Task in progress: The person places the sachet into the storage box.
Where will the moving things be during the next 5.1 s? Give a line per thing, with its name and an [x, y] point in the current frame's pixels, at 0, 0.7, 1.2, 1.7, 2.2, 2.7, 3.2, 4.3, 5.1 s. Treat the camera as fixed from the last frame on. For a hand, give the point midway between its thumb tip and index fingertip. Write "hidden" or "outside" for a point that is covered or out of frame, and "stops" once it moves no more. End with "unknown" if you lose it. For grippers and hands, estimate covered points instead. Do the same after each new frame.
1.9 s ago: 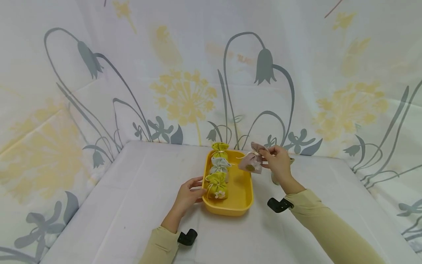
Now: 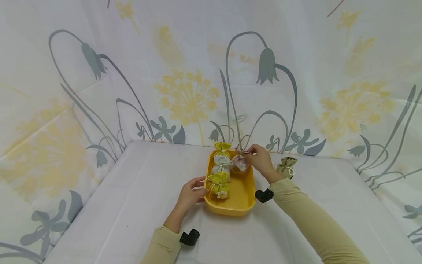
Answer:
olive green sachet: [286, 169] [286, 169] [286, 169] [286, 169] [286, 169] [286, 169] [284, 172] [283, 175] [278, 174]
right hand: [247, 155] [251, 159] [260, 163] [278, 169] [291, 169] [299, 161] [290, 160] [295, 166] [291, 168]

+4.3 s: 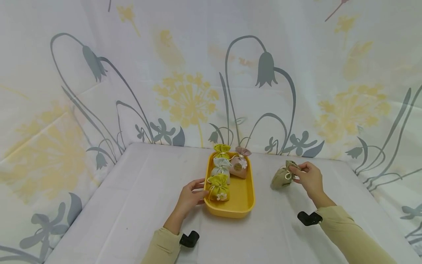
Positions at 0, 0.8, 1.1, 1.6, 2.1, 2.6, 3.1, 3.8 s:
olive green sachet: [283, 177] [278, 176] [274, 175] [261, 171] [244, 172] [236, 173] [239, 177] [238, 182]
right hand: [294, 167] [290, 169] [285, 166] [273, 162] [257, 162] [246, 165] [249, 168] [247, 174]

